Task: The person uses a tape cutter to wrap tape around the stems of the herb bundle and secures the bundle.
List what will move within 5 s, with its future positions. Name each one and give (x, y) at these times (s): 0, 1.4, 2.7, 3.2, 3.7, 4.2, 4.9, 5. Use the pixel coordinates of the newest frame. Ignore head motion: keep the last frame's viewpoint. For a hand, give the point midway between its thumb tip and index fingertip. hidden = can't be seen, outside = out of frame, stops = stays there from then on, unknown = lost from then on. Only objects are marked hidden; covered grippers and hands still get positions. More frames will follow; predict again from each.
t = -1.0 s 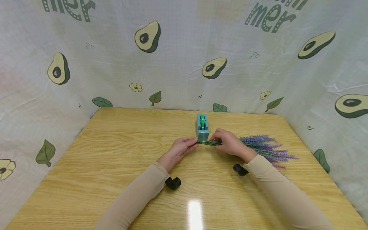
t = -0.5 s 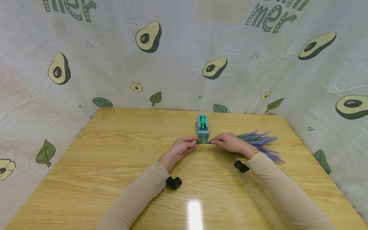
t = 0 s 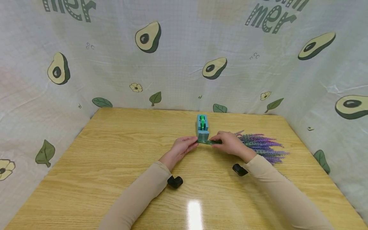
left hand: (198, 139) (198, 139) (198, 135) (203, 133) (204, 133) (204, 135) (204, 142) (204, 143)

